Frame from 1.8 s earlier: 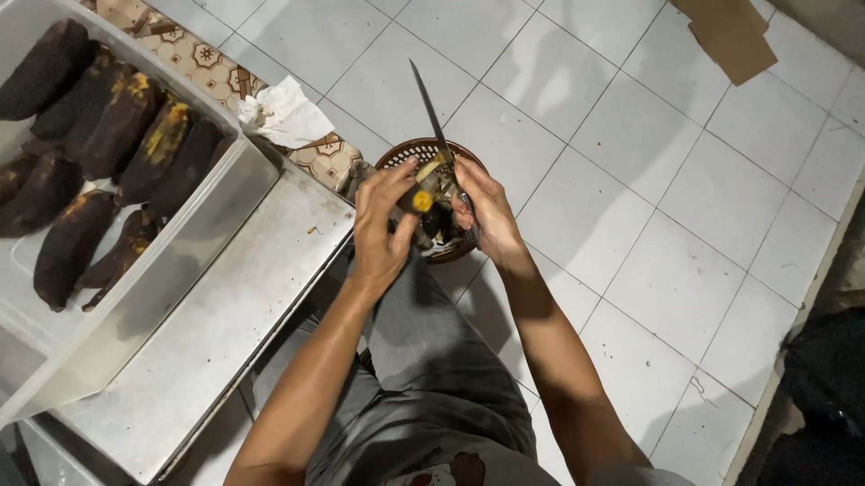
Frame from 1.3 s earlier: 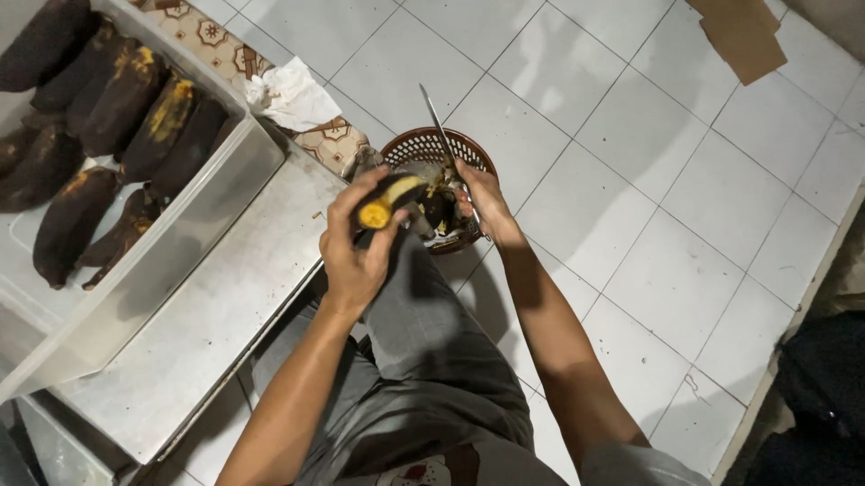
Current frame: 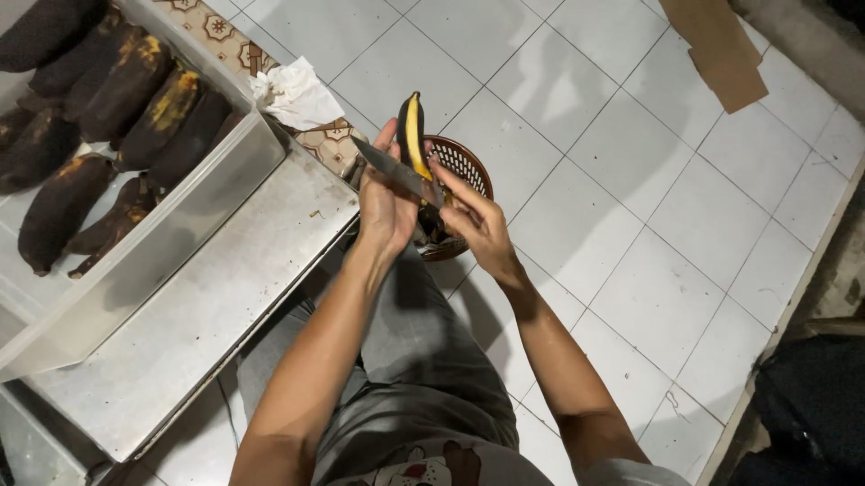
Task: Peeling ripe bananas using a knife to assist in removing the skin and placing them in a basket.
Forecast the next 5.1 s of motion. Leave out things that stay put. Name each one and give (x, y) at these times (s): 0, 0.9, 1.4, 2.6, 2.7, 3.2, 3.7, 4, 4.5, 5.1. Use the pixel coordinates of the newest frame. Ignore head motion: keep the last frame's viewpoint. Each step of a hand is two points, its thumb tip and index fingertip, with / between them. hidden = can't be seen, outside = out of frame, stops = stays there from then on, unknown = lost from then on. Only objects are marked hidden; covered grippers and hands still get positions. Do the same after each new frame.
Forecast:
kitchen knife: (409, 180) (438, 121) (434, 186) (441, 132) (436, 138) (417, 167) (403, 190) (399, 187) (415, 155) (442, 122)
ripe banana: (414, 138) (425, 178) (411, 186) (406, 223) (399, 208) (404, 170) (411, 162) (405, 161) (415, 181) (429, 227)
left hand: (396, 149)/(394, 123) (410, 182)/(410, 154) (403, 192)/(390, 162) (395, 215)/(405, 199) (391, 202)/(400, 190) (394, 163)/(392, 150) (404, 161)/(401, 158) (402, 159)/(398, 157) (405, 175)/(404, 161) (436, 238)/(439, 203)
right hand: (443, 210)/(439, 165) (465, 162)/(463, 134) (452, 214)/(437, 179) (468, 171)/(463, 150) (458, 168)/(458, 154) (453, 202)/(448, 167) (438, 220)/(439, 179) (437, 215)/(431, 182) (450, 188)/(444, 161) (476, 155)/(472, 129)

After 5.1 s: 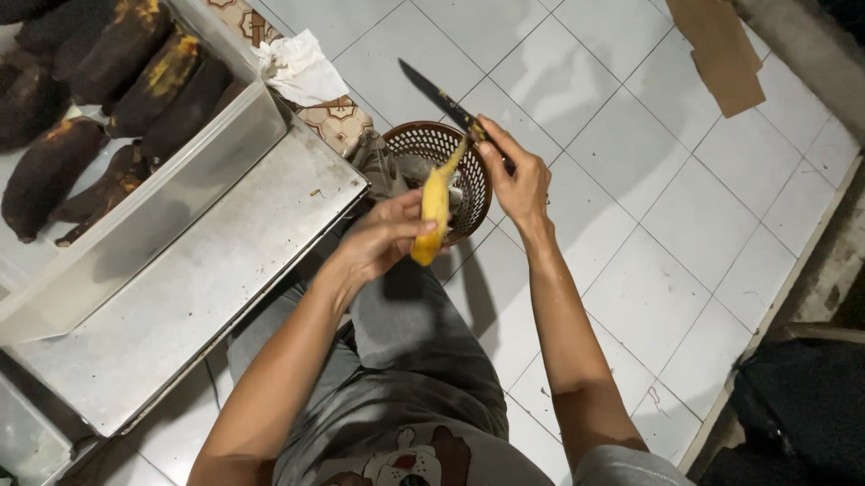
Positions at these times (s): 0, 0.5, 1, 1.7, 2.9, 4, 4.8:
kitchen knife: (453, 109) (461, 138) (540, 97) (519, 90) (387, 175) (438, 124) (440, 163)
ripe banana: (432, 216) (424, 204) (398, 185) (388, 170) (404, 164) (401, 185) (209, 272)
left hand: (440, 227)/(444, 192) (437, 214)/(433, 176) (390, 160)/(404, 157) (362, 137)/(391, 133) (382, 133)/(409, 132) (390, 153)/(410, 150) (201, 277)/(203, 205)
right hand: (485, 145)/(483, 118) (479, 156)/(472, 143) (555, 130)/(540, 111) (540, 124)/(528, 108) (430, 205)/(427, 166) (462, 171)/(458, 153) (456, 201)/(457, 162)

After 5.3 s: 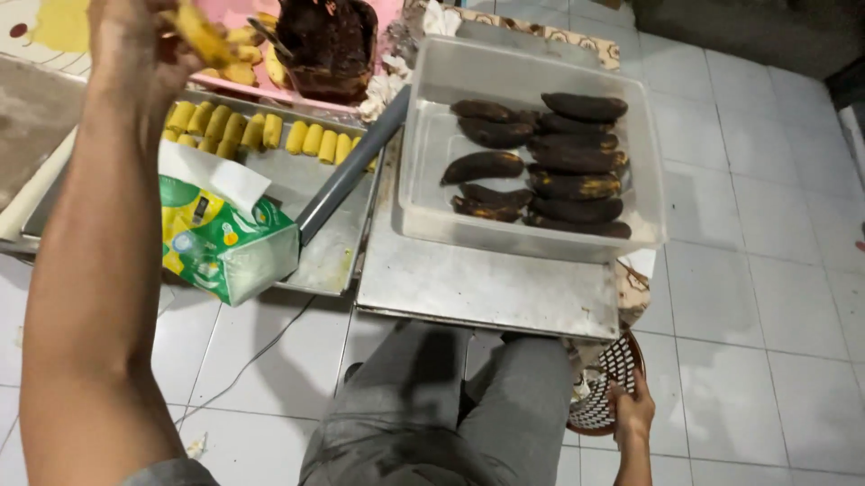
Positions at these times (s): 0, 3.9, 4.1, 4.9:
kitchen knife: (624, 371) (602, 407) stops
right hand: (615, 387)/(636, 370) (602, 403)/(616, 402) (602, 402)/(616, 400) (594, 397)/(610, 393)

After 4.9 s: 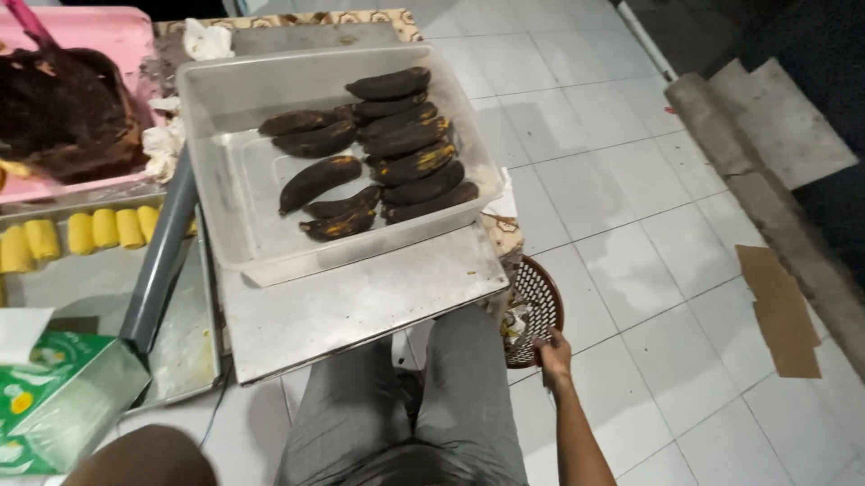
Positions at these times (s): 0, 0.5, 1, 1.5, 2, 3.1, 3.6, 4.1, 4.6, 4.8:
kitchen knife: (543, 344) (546, 322) (555, 310) (558, 306) (559, 299) (550, 300) (544, 298) (557, 305) (650, 266) (699, 260)
ripe dark-skinned banana: (426, 186) (426, 186) (426, 186) (426, 186) (447, 167) (407, 123) (392, 115) (417, 116) (421, 117) (418, 125)
right hand: (536, 338)/(548, 326) (540, 330)/(554, 318) (547, 331)/(562, 316) (549, 330)/(566, 314) (550, 325)/(566, 310) (541, 326)/(556, 312) (537, 326)/(552, 313) (547, 329)/(561, 315) (624, 305)/(654, 271) (672, 303)/(708, 269)

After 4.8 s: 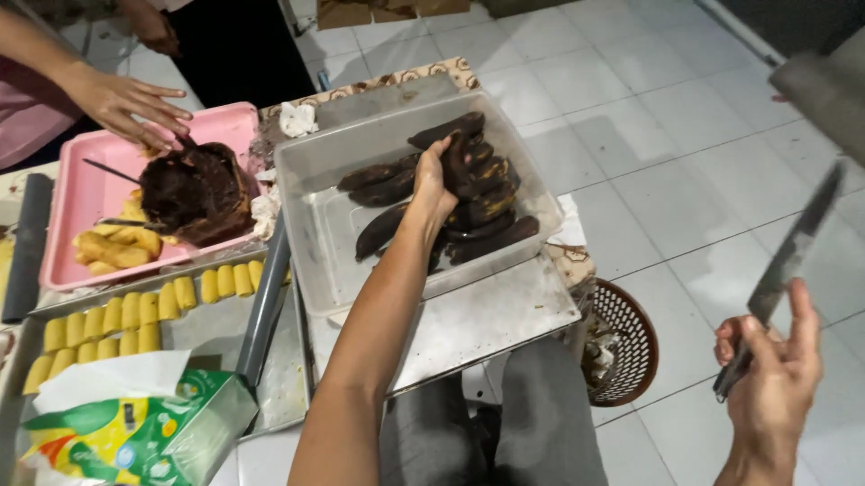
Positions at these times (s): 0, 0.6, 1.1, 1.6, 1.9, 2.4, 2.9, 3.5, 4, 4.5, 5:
kitchen knife: (781, 274) (832, 268) (742, 285) (706, 297) (701, 301) (685, 309) (703, 314) (685, 293) (663, 289) (646, 287) (705, 286)
ripe dark-skinned banana: (458, 165) (471, 177) (465, 167) (462, 153) (457, 138) (485, 129) (525, 154) (592, 208) (613, 246) (612, 251) (611, 237)
left hand: (444, 141)/(455, 133) (472, 163)/(477, 164) (468, 150)/(468, 143) (469, 145)/(471, 119) (469, 144)/(464, 118) (453, 104)/(496, 119) (533, 150)/(535, 164) (613, 196)/(596, 206) (639, 236)/(612, 243) (639, 246)/(613, 251) (634, 233)/(609, 239)
right hand: (753, 327)/(797, 284) (788, 326)/(834, 279) (721, 332)/(751, 296) (689, 332)/(710, 301) (686, 338)/(704, 308) (672, 347)/(704, 308) (687, 351)/(711, 320) (693, 326)/(695, 295) (674, 323)/(676, 285) (661, 324)/(660, 287) (710, 326)/(713, 288)

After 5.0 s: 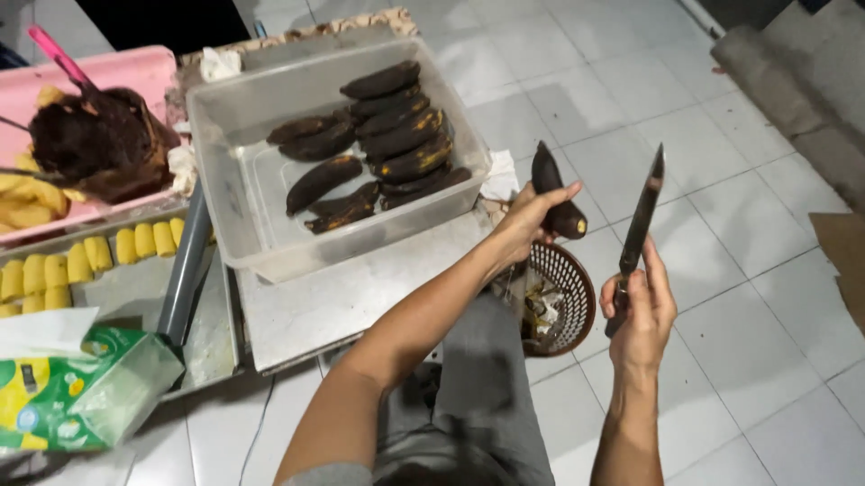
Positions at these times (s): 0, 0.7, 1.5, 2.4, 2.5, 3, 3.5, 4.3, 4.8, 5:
kitchen knife: (637, 236) (619, 232) (545, 223) (587, 204) (603, 194) (628, 208) (552, 216) (574, 213) stops
ripe dark-skinned banana: (556, 193) (548, 196) (545, 197) (552, 219) (552, 232) (518, 255) (534, 256) (512, 267) (526, 245) (529, 238)
left hand: (576, 188)/(555, 197) (572, 184)/(545, 193) (557, 178)/(542, 183) (553, 208)/(562, 203) (553, 219)/(564, 221) (521, 234)/(530, 244) (546, 232)/(548, 235) (529, 248)/(524, 250) (532, 212)/(520, 219) (528, 205)/(528, 218)
right hand: (639, 273)/(644, 238) (624, 274)/(626, 249) (560, 271)/(579, 236) (600, 251)/(607, 227) (614, 241)/(624, 215) (635, 243)/(630, 222) (575, 263)/(573, 233) (586, 239)/(578, 231) (579, 241)/(576, 224) (580, 249)/(589, 228)

